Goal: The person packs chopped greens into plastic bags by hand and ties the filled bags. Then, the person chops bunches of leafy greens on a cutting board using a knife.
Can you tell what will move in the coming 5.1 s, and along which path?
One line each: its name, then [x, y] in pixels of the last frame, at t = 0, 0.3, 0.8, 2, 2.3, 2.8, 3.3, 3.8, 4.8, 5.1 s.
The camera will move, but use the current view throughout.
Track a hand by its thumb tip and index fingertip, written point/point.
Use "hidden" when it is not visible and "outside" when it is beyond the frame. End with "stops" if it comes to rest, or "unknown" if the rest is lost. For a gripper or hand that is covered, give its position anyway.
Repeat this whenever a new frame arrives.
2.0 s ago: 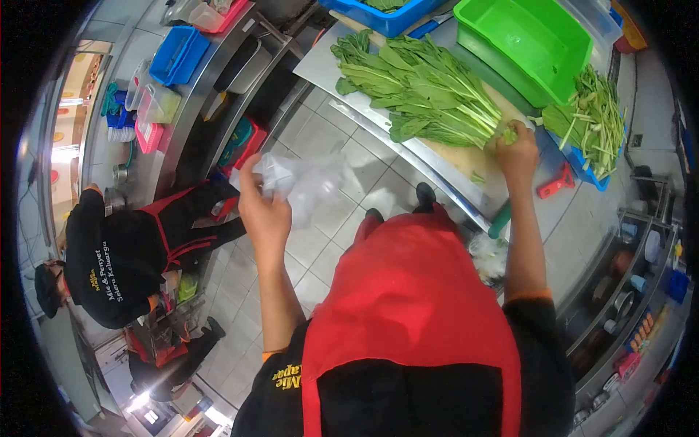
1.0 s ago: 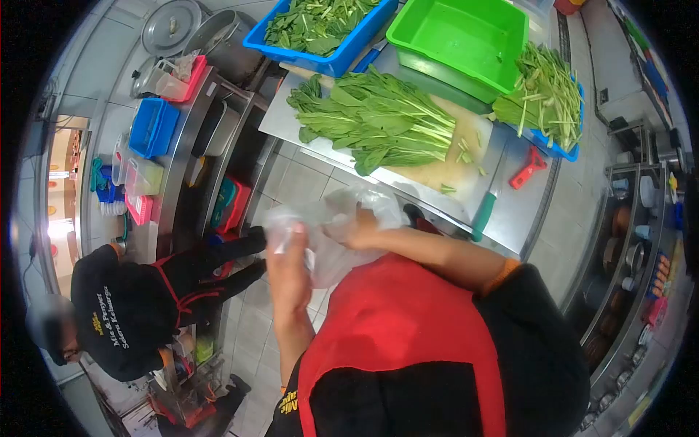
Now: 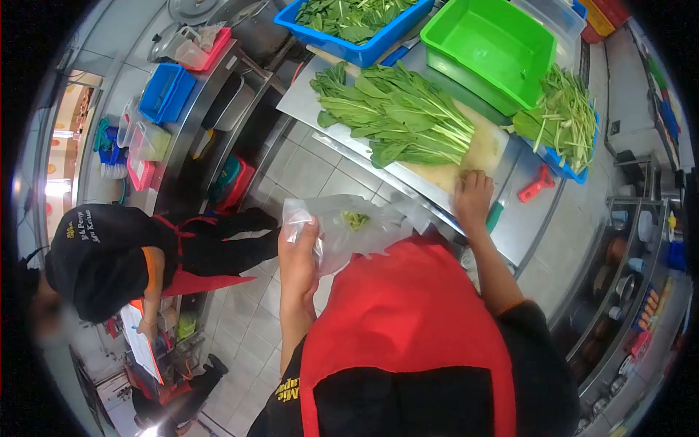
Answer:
clear plastic bag: [349, 227] [351, 229] [362, 244] [361, 231] [358, 239] [348, 238] [429, 123] [505, 20] [526, 40] [544, 52]
handful of stem trimmings: [354, 221] [355, 227] hidden [374, 229] [371, 236] [359, 231] [465, 175] [509, 109] [541, 51] [551, 56]
left hand: [312, 215]/[312, 211] [312, 212]/[313, 209] [338, 212]/[337, 203] [319, 223]/[319, 217] [315, 224]/[315, 221] [322, 224]/[322, 216] [290, 31]/[314, 17] outside outside [520, 14]/[510, 12]
right hand: [458, 178]/[465, 172] [460, 170]/[465, 172] [356, 221]/[354, 210] [488, 132]/[483, 124] [489, 135]/[486, 130] [380, 225]/[372, 206] [520, 141]/[519, 104] [556, 51]/[556, 36] [608, 111]/[613, 109] [589, 110]/[595, 103]

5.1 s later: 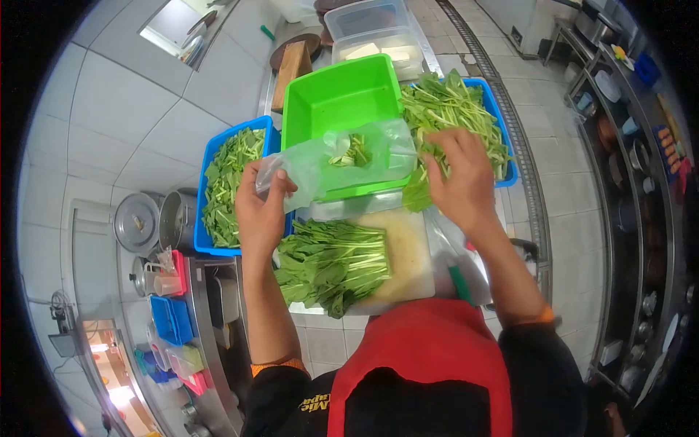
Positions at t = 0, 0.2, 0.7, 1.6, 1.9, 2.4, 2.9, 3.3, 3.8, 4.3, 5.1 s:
clear plastic bag: [341, 160] [336, 163] [324, 163] [313, 131] [314, 134] [325, 139] [317, 127] [335, 143] [326, 154] [327, 138] [315, 140]
left hand: [284, 165]/[282, 165] [262, 167]/[261, 162] [259, 172]/[228, 152] [244, 138]/[253, 123] [223, 143]/[240, 122] [270, 156]/[260, 159] [255, 127]/[260, 130] [280, 128]/[296, 130] [270, 168]/[280, 148] [266, 155]/[281, 150] [269, 149]/[242, 141]
right hand: [433, 155]/[433, 139] [452, 126]/[446, 114] [454, 112]/[459, 94] [358, 76]/[349, 79] [377, 61]/[375, 64] [323, 96]/[325, 83] [337, 40]/[348, 56] [349, 91]/[359, 79] [373, 98]/[359, 100] [368, 72]/[355, 74] [344, 109]/[336, 82]

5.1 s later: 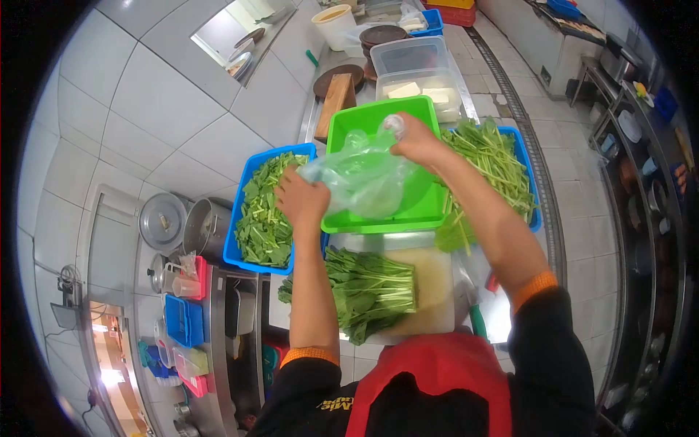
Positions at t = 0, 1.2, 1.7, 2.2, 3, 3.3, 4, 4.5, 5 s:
clear plastic bag: [360, 175] [401, 182] [391, 189] [385, 187] [385, 181] [386, 210] [382, 176] [377, 182] [376, 185]
large handful of chopped greens: [484, 169] [479, 174] [478, 176] [478, 152] [496, 80] [397, 105] [398, 175] [381, 182] [378, 188]
left hand: [315, 178]/[290, 166] [411, 207]/[412, 180] [347, 197]/[327, 195] [337, 184]/[338, 184] [343, 174]/[348, 175] [348, 172]/[359, 172] [375, 138]/[382, 135] [327, 159]/[331, 158] [325, 167]/[329, 170]
right hand: [391, 150]/[385, 122] [469, 187]/[500, 147] [488, 179]/[504, 145] [493, 158]/[509, 121] [510, 87]/[520, 68] [421, 118]/[437, 91] [385, 180]/[382, 173] [415, 172]/[399, 163] [435, 271]/[430, 261]

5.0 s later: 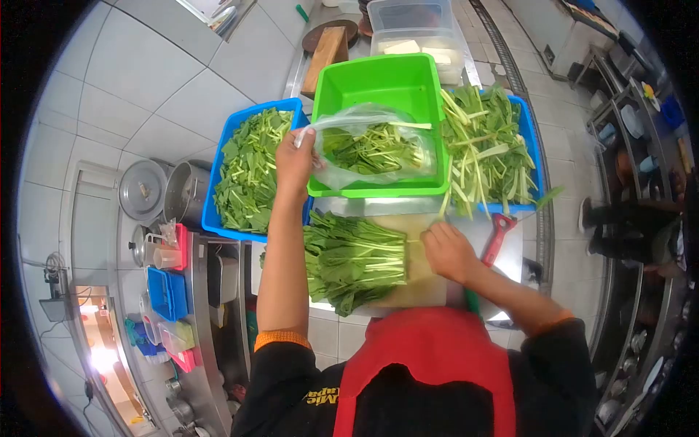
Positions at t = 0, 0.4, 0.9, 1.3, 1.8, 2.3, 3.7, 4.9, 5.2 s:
clear plastic bag: [369, 145] [371, 140] [344, 138] [363, 145] [378, 154] [383, 155] [382, 151] [375, 142] [375, 142]
large handful of chopped greens: [371, 149] [371, 140] [342, 144] [368, 151] [387, 151] stops
left hand: [312, 123]/[316, 127] [318, 104]/[324, 111] [274, 108]/[278, 113] [302, 104]/[303, 108] [319, 120]/[327, 122] [337, 119]/[338, 120] [332, 115]/[333, 112] [469, 142]/[485, 122] [477, 144]/[479, 118]
right hand: [430, 242]/[425, 232] [423, 124]/[419, 112] [366, 141]/[369, 144] [421, 128]/[420, 126] [454, 156]/[489, 121] [468, 166]/[487, 125] [479, 166]/[495, 134] [493, 166]/[522, 116] [479, 154]/[504, 99]

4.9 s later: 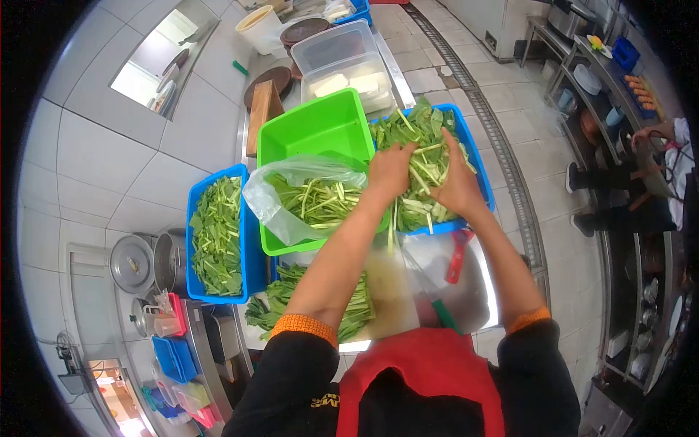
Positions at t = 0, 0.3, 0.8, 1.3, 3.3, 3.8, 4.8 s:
handful of chopped greens: [426, 158] [419, 150] [421, 147] [426, 127] [338, 165] [307, 199] [301, 207]
left hand: [402, 169]/[414, 143] [408, 170]/[406, 141] [432, 169]/[404, 140] [284, 198]/[237, 187] [279, 181]/[283, 176] [235, 194]/[245, 194] [247, 214]/[238, 201]
right hand: [428, 188]/[445, 128] [411, 180]/[421, 117] [416, 165]/[422, 135] [430, 133]/[443, 103] [296, 205]/[285, 187] [332, 175]/[306, 157] [354, 195]/[352, 183]

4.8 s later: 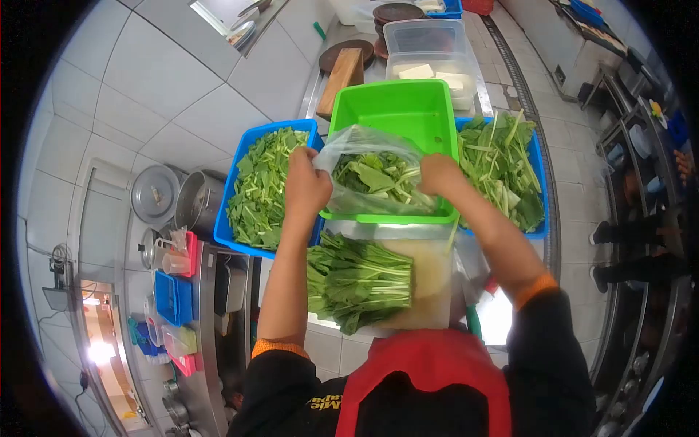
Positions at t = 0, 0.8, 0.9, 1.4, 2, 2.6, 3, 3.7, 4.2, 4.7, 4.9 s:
clear plastic bag: [374, 172] [364, 168] [368, 176] [318, 158] [354, 134] [379, 165] [380, 174] [378, 177] [393, 172] stops
green plastic tub: [391, 149] [391, 149] [391, 149] [391, 159] [378, 168] [388, 164] stops
handful of chopped greens: [377, 177] [364, 171] [370, 180] [320, 161] [356, 134] [374, 161] [372, 175] [369, 179] [379, 178] stops
pale green stalk: [452, 235] [452, 235] [452, 235] [452, 235] [452, 235] [452, 235] [497, 188] [508, 171] hidden hidden hidden
small handful of chopped greens: [497, 151] [497, 151] [497, 151] [497, 151] [497, 151] [497, 151] [497, 151] [497, 151] [501, 150] [495, 146] [496, 137]
left hand: [320, 167]/[313, 151] [268, 160]/[271, 164] [275, 157]/[279, 159] [221, 64]/[216, 61] [252, 79]/[241, 74] [301, 140]/[303, 135] [307, 170]/[309, 161] [316, 175]/[318, 166] [343, 168]/[341, 155] [347, 169]/[347, 159] [348, 176]/[348, 164]
right hand: [426, 182]/[426, 170] [417, 117]/[413, 118] [422, 133]/[422, 134] [429, 196]/[426, 179] [411, 140]/[408, 135] [462, 191]/[455, 186] [498, 190]/[494, 184] [496, 189]/[511, 163] [466, 175]/[501, 139] [482, 166]/[496, 145] [490, 159]/[500, 139]

